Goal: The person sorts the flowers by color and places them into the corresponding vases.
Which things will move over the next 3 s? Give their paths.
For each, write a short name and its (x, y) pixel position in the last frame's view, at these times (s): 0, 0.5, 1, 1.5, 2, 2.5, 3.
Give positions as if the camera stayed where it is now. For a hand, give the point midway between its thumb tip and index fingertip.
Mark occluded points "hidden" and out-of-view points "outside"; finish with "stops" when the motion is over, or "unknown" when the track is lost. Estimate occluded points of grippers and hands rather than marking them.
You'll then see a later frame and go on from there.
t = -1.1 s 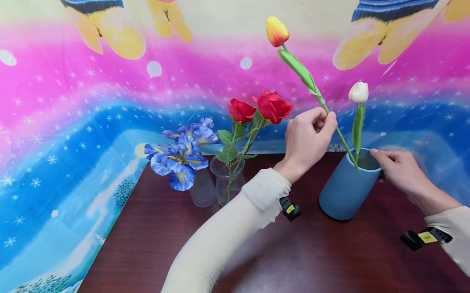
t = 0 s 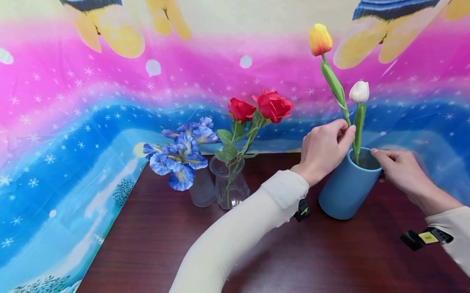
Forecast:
yellow-orange tulip: (338, 91) (349, 100) (353, 103) (358, 110) (352, 126) (356, 132) (355, 134)
left hand: (357, 131) (365, 145) (364, 151) (364, 160) (363, 161) (368, 162) (352, 165)

